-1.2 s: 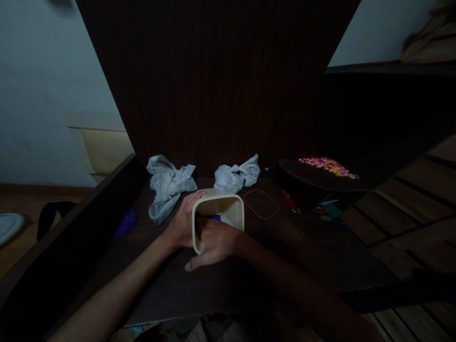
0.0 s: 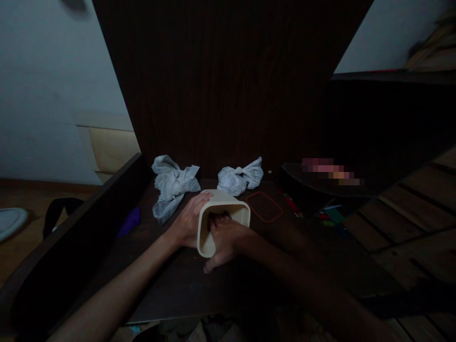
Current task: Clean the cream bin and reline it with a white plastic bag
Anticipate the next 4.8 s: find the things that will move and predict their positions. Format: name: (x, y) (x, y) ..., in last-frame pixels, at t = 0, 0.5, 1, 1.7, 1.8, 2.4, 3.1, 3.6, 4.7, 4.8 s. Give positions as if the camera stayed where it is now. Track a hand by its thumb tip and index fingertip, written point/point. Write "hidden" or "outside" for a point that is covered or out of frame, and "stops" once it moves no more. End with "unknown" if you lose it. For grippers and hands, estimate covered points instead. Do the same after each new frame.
cream plastic bin: (223, 222) (220, 219) (221, 221) (217, 216) (216, 216) (217, 207) (220, 203) hidden (215, 216) (214, 215)
purple cleaning cloth: (217, 218) (214, 230) (221, 221) (218, 227) (220, 230) (218, 227) (201, 220) (197, 222) (211, 229) (223, 224)
left hand: (216, 240)/(211, 202) (214, 237)/(207, 195) (215, 239)/(208, 196) (212, 236)/(205, 193) (211, 235)/(206, 194) (208, 227)/(204, 190) (214, 231)/(195, 189) unknown
right hand: (202, 276)/(209, 219) (204, 275)/(204, 235) (206, 274)/(209, 224) (210, 257)/(208, 234) (221, 250)/(212, 240) (223, 239)/(212, 233) (204, 229)/(198, 210) (194, 235)/(190, 221) (211, 257)/(209, 232) (222, 242)/(219, 230)

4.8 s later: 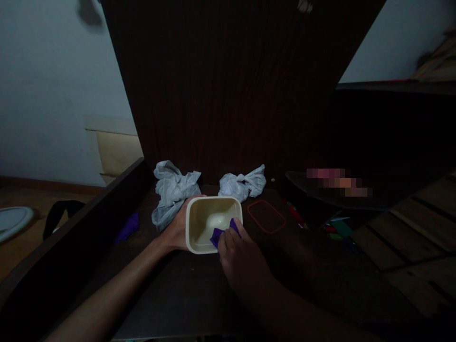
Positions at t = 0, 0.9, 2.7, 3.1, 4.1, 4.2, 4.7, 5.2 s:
purple cleaning cloth: (222, 234) (200, 236) (226, 233) (215, 242) (221, 241) (226, 241) (226, 236) (217, 234)
right hand: (221, 254)/(219, 240) (179, 276)/(190, 245) (217, 266)/(225, 249) (195, 291)/(205, 246) (225, 281)/(216, 247) (233, 266)/(223, 243) (216, 296)/(226, 248) (180, 297)/(192, 248)

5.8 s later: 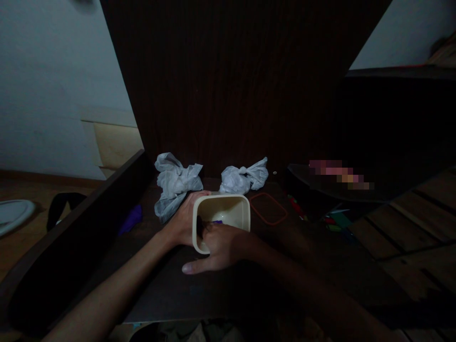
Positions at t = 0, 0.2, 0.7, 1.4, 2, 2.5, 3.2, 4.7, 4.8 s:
purple cleaning cloth: (216, 223) (217, 222) (221, 226) (218, 225) (215, 223) (220, 216) (223, 220) (223, 216) (221, 214)
right hand: (182, 277)/(189, 239) (188, 269)/(197, 231) (221, 283)/(219, 227) unknown

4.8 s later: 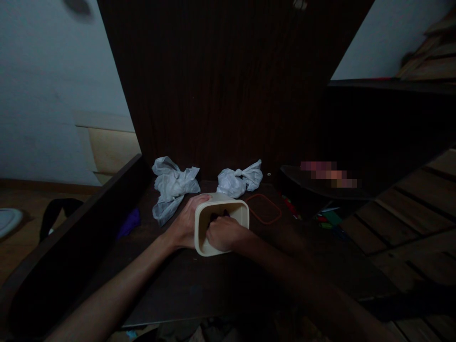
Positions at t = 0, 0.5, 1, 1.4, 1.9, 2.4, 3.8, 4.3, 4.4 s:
purple cleaning cloth: (219, 215) (220, 213) (224, 210) (221, 215) (223, 220) (234, 233) (219, 233) (231, 235) (224, 229)
right hand: (208, 236)/(212, 240) (202, 231)/(214, 231) (215, 230)/(217, 234) (211, 234)/(217, 238) (202, 240)/(215, 244) (197, 289)/(220, 255) (198, 304)/(202, 240) (206, 306)/(217, 242) (195, 292)/(211, 232)

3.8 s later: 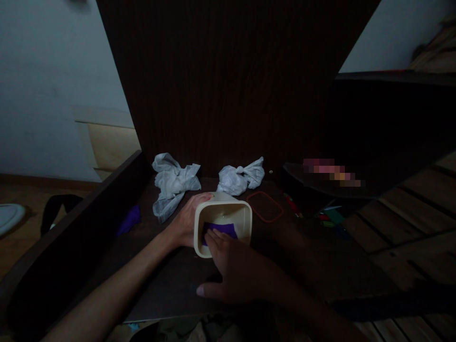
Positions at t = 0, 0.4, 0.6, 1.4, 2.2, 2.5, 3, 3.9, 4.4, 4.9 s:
purple cleaning cloth: (220, 231) (232, 233) (225, 226) (217, 224) (226, 223) (222, 222) (223, 217) (221, 232) (225, 216) (222, 215)
right hand: (199, 302)/(203, 237) (207, 304)/(218, 240) (195, 290)/(212, 230) (189, 300)/(193, 230) (198, 285)/(216, 234) (203, 248)/(210, 233) (208, 241)/(212, 245) (201, 267)/(210, 249) (217, 238)/(219, 241) (206, 236)/(207, 239)

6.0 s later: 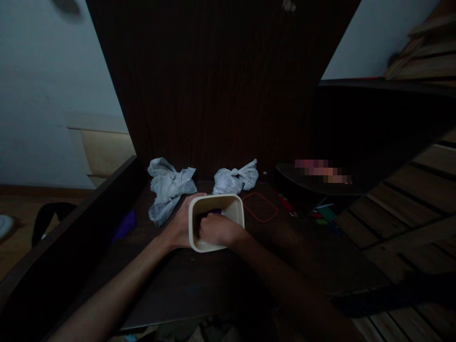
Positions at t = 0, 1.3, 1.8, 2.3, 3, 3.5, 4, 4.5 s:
purple cleaning cloth: (212, 214) (209, 205) (202, 213) (211, 203) (213, 206) (199, 218) (204, 209) (214, 207)
right hand: (201, 233)/(203, 236) (202, 224)/(205, 221) (202, 231)/(202, 234) (202, 225)/(204, 217) (204, 227)/(207, 224) (199, 231)/(202, 233) (202, 229)/(203, 228) (204, 227)/(208, 226)

